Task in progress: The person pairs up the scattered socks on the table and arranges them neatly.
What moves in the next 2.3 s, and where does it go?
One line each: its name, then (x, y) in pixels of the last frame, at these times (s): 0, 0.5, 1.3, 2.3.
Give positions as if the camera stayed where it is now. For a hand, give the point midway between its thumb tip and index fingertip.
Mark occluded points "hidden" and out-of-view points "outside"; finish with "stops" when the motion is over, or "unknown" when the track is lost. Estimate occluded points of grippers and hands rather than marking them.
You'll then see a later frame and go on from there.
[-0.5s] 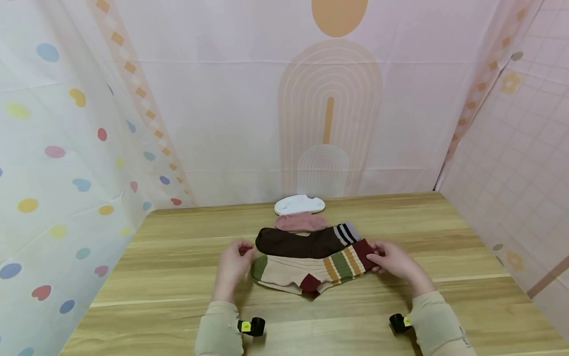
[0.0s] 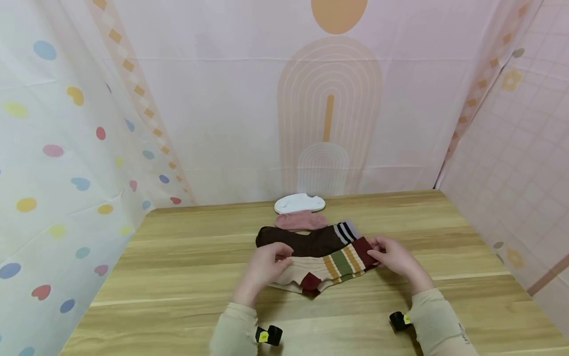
left hand: (279, 254) (297, 281) (299, 291) (275, 277)
right hand: (352, 249) (354, 248) (354, 249) (330, 261)

